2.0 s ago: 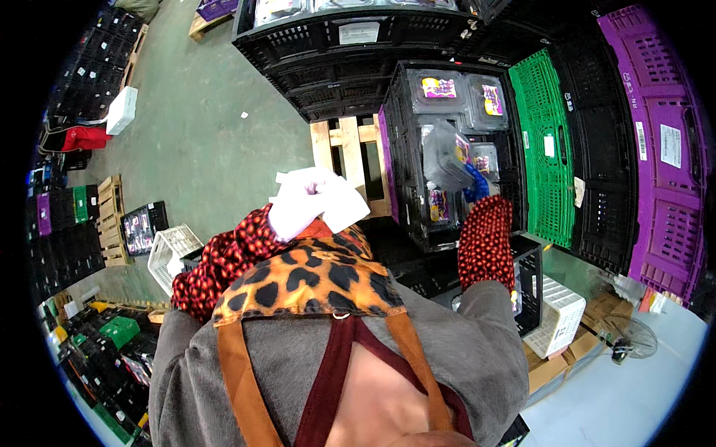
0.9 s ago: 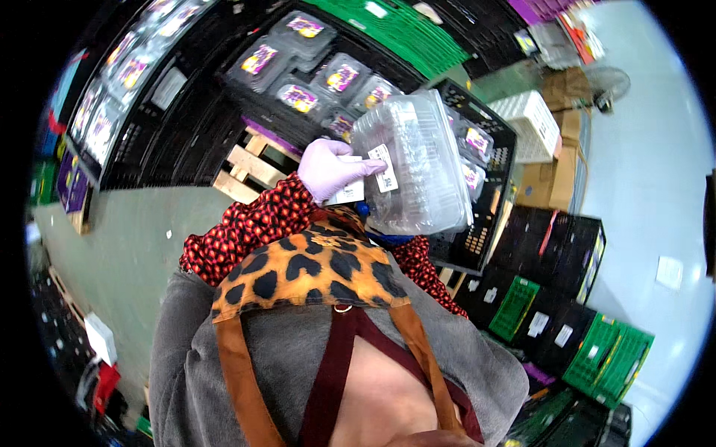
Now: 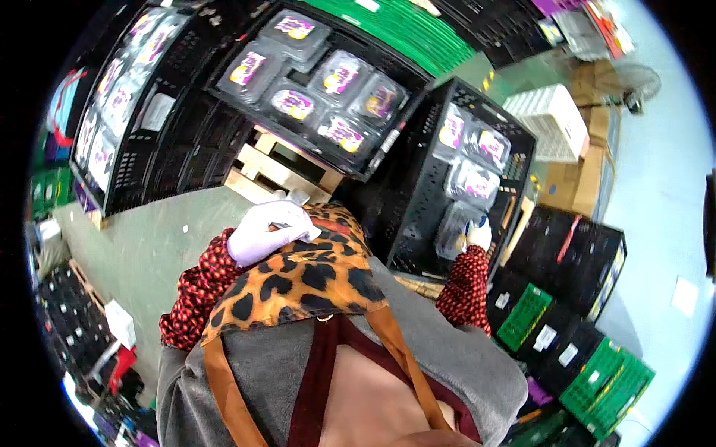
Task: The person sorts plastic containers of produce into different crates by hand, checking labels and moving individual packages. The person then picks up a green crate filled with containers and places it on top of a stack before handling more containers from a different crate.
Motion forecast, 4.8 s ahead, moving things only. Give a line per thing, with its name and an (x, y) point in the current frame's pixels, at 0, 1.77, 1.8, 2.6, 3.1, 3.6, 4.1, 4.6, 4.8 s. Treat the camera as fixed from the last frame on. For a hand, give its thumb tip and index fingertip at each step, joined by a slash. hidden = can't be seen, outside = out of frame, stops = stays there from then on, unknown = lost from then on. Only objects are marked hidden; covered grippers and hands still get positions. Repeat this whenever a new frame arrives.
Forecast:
strip of white labels: (304, 227) (288, 172) (292, 174) (307, 236) (283, 211) (273, 211) (247, 243) (237, 225) (235, 189)
clear plastic produce container: (248, 70) (253, 159) (256, 165) (435, 198) (423, 178) stops
clear plastic produce container: (294, 32) (294, 32) (294, 32) (294, 32) (294, 32) (294, 32) (300, 35) (288, 53) (298, 69)
left hand: (300, 230)/(309, 226) (294, 158)/(294, 161) (300, 159)/(299, 164) (298, 237)/(308, 238) (273, 221)/(280, 218) (268, 213)/(275, 206) (238, 245)/(240, 249) (231, 223)/(237, 219) (230, 184)/(234, 183)
right hand: (470, 220)/(480, 217) (373, 151)/(327, 151) (377, 156)/(331, 153) (452, 211)/(449, 207) (442, 202)/(447, 200) (400, 107)/(413, 97) (322, 34)/(343, 36) (335, 49)/(318, 57) (354, 80)/(320, 88)

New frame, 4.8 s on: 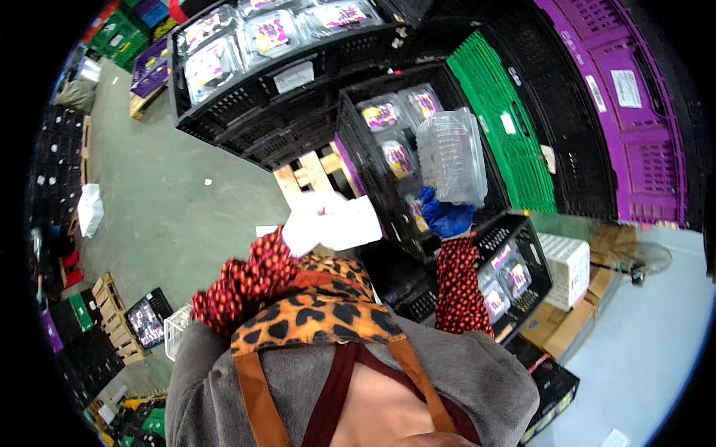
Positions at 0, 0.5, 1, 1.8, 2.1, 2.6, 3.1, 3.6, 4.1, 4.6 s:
strip of white labels: (350, 225) (405, 259) (359, 304) (375, 286) (367, 277) (318, 280) (320, 270) (316, 258) (314, 251) (383, 217)
clear plastic produce container: (452, 158) (453, 252) (478, 331) (438, 329) stops
clear plastic produce container: (397, 158) (397, 158) (397, 158) (397, 158) (397, 158) (397, 158) (397, 158) (395, 157) (392, 156) (484, 171)
left hand: (349, 217)/(351, 218) (417, 251)/(404, 250) (366, 301)/(355, 294) (367, 291)/(376, 277) (360, 288)/(362, 287) (315, 281)/(307, 284) (324, 265)/(321, 264) (320, 252)/(318, 247) (313, 261)/(315, 242) (377, 210)/(377, 212)
right hand: (469, 184)/(440, 172) (447, 283)/(415, 270) (492, 359)/(485, 336) (465, 317)/(480, 314) (429, 211)/(438, 200) (398, 139)/(396, 132) (381, 191)/(375, 180) (409, 158)/(411, 144) (407, 174)/(415, 148) (464, 203)/(465, 186)

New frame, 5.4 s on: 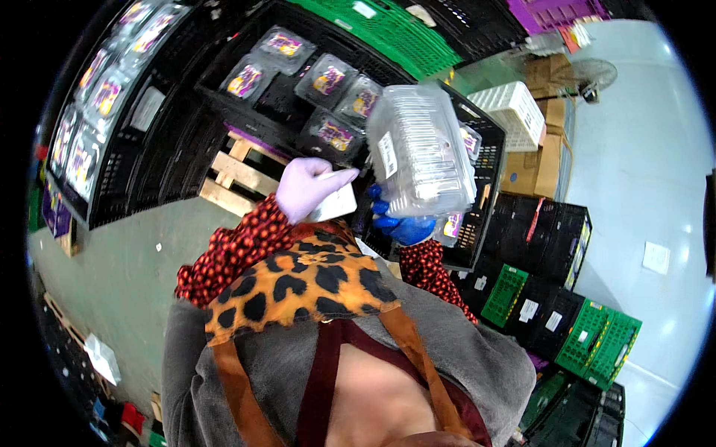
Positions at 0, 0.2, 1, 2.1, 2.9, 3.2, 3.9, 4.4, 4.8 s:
strip of white labels: (335, 201) (322, 241) (290, 213) (241, 176) (336, 189) (322, 233) (297, 188) (252, 244) (250, 229)
clear plastic produce container: (420, 151) (468, 154) (448, 123) stops
clear plastic produce container: (244, 80) (244, 80) (244, 80) (307, 67) (403, 151) (475, 170) (480, 141) stops
left hand: (350, 180)/(327, 196) (325, 235)/(320, 234) (286, 223)/(291, 222) (230, 179)/(234, 179) (352, 162)/(337, 179) (323, 228)/(317, 232) (283, 208)/(282, 203) (242, 241)/(245, 247) (244, 234)/(249, 235)
right hand: (427, 183)/(395, 175) (484, 181)/(462, 163) (332, 118)/(333, 107) (341, 89)/(297, 107) (424, 188)/(381, 172) (487, 189)/(466, 172) (448, 112)/(450, 110) (290, 50)/(297, 61) (296, 58)/(296, 51)

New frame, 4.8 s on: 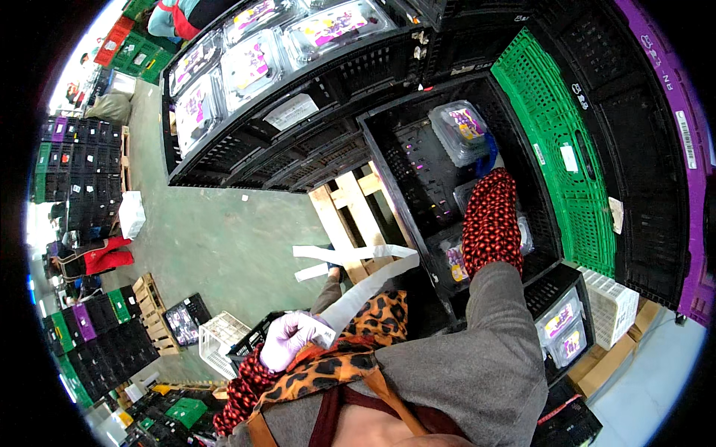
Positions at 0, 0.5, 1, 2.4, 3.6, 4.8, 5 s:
strip of white labels: (323, 329) (349, 287) (428, 332) (369, 365) (316, 354) (403, 354) (360, 387)
clear plastic produce container: (461, 132) (480, 180) (489, 328) (536, 377) stops
clear plastic produce container: (454, 260) (454, 260) (454, 260) (454, 260) (442, 176) (484, 329) (509, 372)
left hand: (314, 331)/(318, 331) (338, 283)/(340, 280) (436, 328)/(429, 320) (354, 375)/(360, 371) (306, 352)/(310, 334) (433, 352)/(408, 345) (385, 386)/(373, 375)
right hand: (475, 148)/(479, 139) (501, 211)/(472, 213) (474, 355)/(439, 344) (472, 260)/(486, 254) (465, 198)/(455, 195) (465, 374)/(431, 368) (488, 407)/(473, 385)

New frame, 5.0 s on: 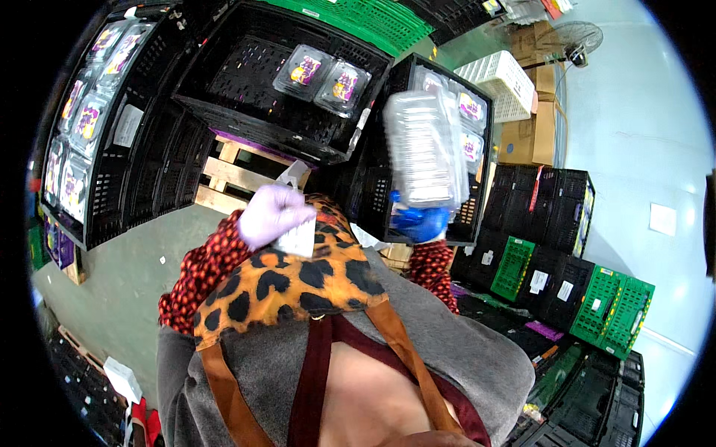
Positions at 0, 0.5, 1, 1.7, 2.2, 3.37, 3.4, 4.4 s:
strip of white labels: (296, 236) (282, 208) (256, 204) (256, 201) (331, 166) (289, 198) (287, 197) (260, 250)
clear plastic produce container: (342, 87) (342, 87) (342, 87) (343, 89) (384, 137) (455, 198) stops
left hand: (309, 212)/(297, 218) (284, 231)/(289, 228) (261, 224)/(267, 223) (243, 202)/(246, 198) (339, 157)/(335, 157) (290, 225)/(298, 224) (290, 222)/(297, 221) (250, 259)/(250, 248)
right hand: (437, 183)/(404, 178) (428, 189)/(427, 186) (337, 104)/(333, 112) (366, 100)/(343, 96) (390, 175)/(361, 186) (470, 218)/(466, 215) (472, 213)/(471, 212) (310, 75)/(300, 82)

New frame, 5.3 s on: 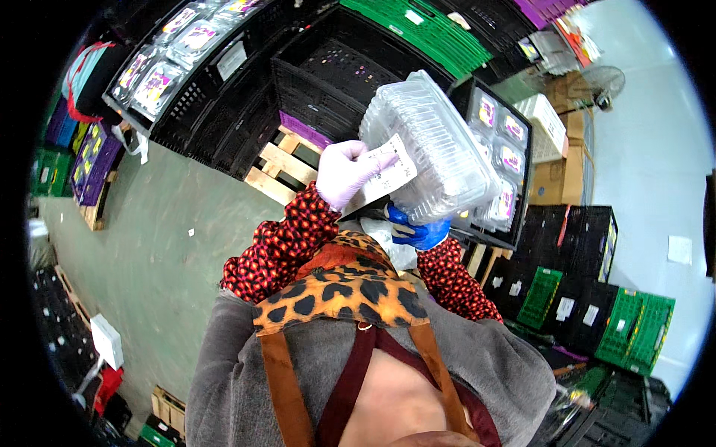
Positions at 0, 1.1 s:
strip of white labels: (380, 175) (384, 211)
clear plastic produce container: (428, 149) (469, 205)
left hand: (388, 159)/(376, 170) (375, 204)/(379, 212)
right hand: (430, 183)/(400, 184) (488, 200)/(482, 190)

